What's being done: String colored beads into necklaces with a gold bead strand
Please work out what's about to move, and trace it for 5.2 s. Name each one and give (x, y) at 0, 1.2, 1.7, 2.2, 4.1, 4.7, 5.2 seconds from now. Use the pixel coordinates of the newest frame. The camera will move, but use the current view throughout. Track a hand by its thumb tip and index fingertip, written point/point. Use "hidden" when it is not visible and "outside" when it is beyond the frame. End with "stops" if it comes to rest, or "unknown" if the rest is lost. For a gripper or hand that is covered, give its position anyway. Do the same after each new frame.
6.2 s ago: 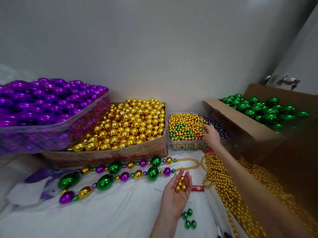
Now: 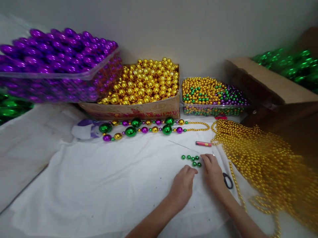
left hand: (193, 176)/(199, 174) (200, 172)/(198, 173) (147, 85)/(145, 81) (151, 87)/(151, 81) (190, 145)/(194, 141) (128, 106)/(137, 105) (21, 52)/(12, 53)

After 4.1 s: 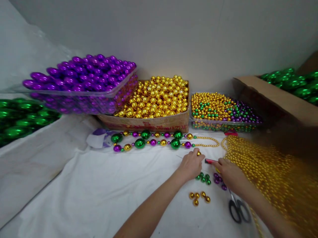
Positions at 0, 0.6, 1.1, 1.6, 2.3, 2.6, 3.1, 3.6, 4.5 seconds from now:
handful of large gold beads: (199, 154) hidden hidden hidden hidden hidden hidden (200, 164) (200, 164)
three large purple beads: hidden hidden hidden hidden hidden hidden hidden (163, 187) (193, 148)
pair of large purple beads: hidden hidden hidden hidden hidden (112, 81) (116, 87) (199, 159) (216, 152)
left hand: (202, 164)/(206, 160) (147, 124)/(154, 122) (72, 77)/(65, 77) (82, 84)/(83, 88) (98, 93)/(92, 89) (99, 90)/(95, 83) (85, 68)/(78, 66) (169, 170)/(174, 172) (200, 155)/(197, 151)

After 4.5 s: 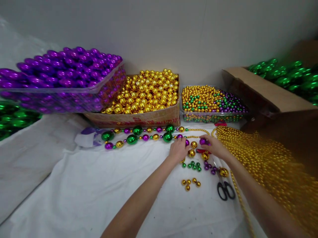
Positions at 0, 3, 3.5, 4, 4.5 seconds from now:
left hand: (190, 145)/(187, 142) outside outside outside outside

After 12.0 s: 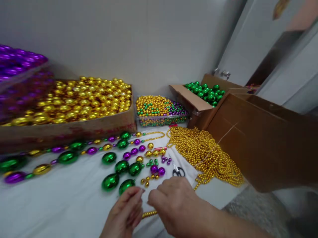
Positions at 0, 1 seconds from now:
gold bead strand: (150, 214) (148, 235)
right hand: (162, 196)/(160, 200) (146, 212)/(147, 223)

